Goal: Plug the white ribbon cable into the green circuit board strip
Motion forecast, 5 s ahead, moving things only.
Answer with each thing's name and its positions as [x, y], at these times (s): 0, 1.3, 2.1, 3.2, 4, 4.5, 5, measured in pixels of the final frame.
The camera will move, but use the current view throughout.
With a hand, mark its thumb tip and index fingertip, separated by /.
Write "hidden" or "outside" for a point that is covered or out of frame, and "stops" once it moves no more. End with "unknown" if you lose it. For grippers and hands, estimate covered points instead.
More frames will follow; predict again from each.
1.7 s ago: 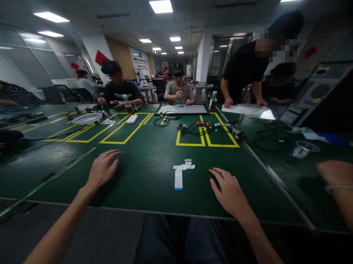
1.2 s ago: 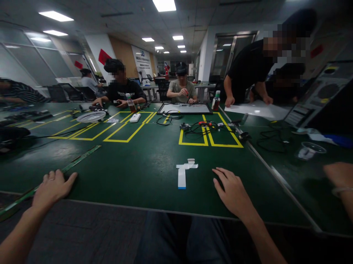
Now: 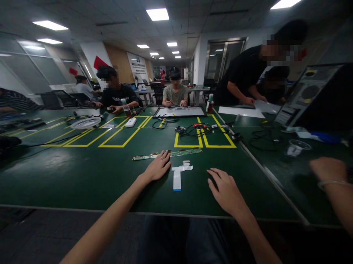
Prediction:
white ribbon cable: [178, 175] [180, 174] [179, 173] [180, 173] [180, 172] [181, 173] [143, 171]
green circuit board strip: [168, 154] [172, 156] [171, 156] [170, 156] [170, 157] [170, 157] [126, 165]
left hand: [171, 162]/[170, 154] [180, 169]/[181, 159] [180, 169]/[182, 159] [180, 169]/[182, 159] [180, 168]/[182, 159] [185, 169]/[191, 161] [145, 168]/[149, 160]
right hand: [211, 179]/[206, 171] [187, 174]/[184, 164] [186, 174]/[184, 162] [183, 171]/[184, 161] [189, 176]/[190, 162] [207, 184]/[204, 171] [208, 184]/[204, 172]

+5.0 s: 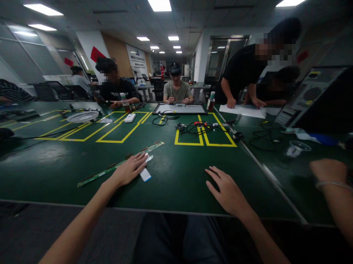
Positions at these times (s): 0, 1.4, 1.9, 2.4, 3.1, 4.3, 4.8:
white ribbon cable: [143, 168] [80, 174] [88, 174] [92, 175] [182, 169] [183, 172] [183, 172]
green circuit board strip: [126, 161] [55, 177] stops
left hand: [146, 165]/[149, 156] [81, 176]/[82, 171] [89, 177]/[91, 173] [93, 176]/[95, 169] [186, 181]/[186, 166] [79, 170]/[65, 168] [63, 179]/[35, 175]

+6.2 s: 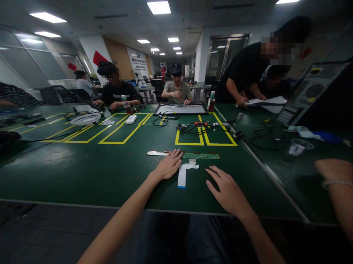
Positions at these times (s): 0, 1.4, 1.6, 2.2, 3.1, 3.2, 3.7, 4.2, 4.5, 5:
left hand: [182, 160]/[183, 152] [186, 167]/[188, 158] stops
right hand: [208, 181]/[206, 169] [193, 174]/[190, 163] [192, 175]/[190, 162] [192, 174]/[190, 162] [192, 174]/[191, 162] [192, 174]/[191, 162] [189, 171]/[191, 160] [189, 170]/[190, 158] [190, 170]/[191, 157] [190, 173]/[191, 161]

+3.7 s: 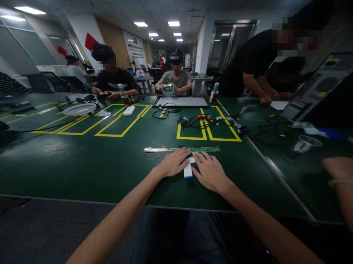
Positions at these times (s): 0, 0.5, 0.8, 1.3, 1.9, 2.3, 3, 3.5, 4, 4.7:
green circuit board strip: [182, 150] [183, 149] [182, 150] [182, 149] [182, 150] [182, 149] [183, 149] [182, 149] [182, 150] [171, 152]
right hand: [192, 167]/[194, 155] [192, 166]/[193, 153] [193, 166]/[194, 153] [193, 169]/[194, 156] [193, 168]/[194, 155] [193, 168]/[194, 155] [194, 168]/[194, 155] [194, 168]/[194, 155] [206, 171]/[205, 157] [219, 176]/[216, 164]

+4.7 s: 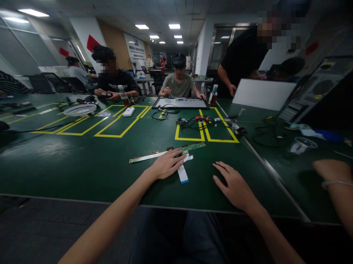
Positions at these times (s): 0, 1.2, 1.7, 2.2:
white ribbon cable: [181, 166] [68, 172] [69, 171] hidden
green circuit board strip: [169, 153] [46, 173] stops
left hand: [183, 163]/[188, 156] [64, 169]/[71, 166] [70, 168]/[72, 163] unknown

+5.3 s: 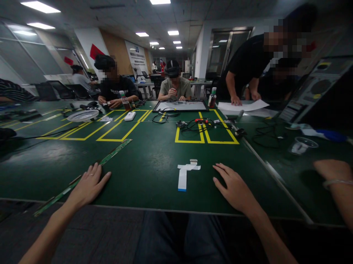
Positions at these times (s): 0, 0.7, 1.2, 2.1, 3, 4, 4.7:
green circuit board strip: [92, 172] [173, 151] [181, 152] stops
left hand: [107, 177]/[103, 169] [177, 162]/[177, 151] [179, 162]/[183, 154] [185, 166]/[188, 158] stops
right hand: [215, 178]/[212, 166] [215, 178]/[212, 166] [215, 178]/[213, 166] [194, 178]/[190, 165] [191, 175]/[190, 161] stops

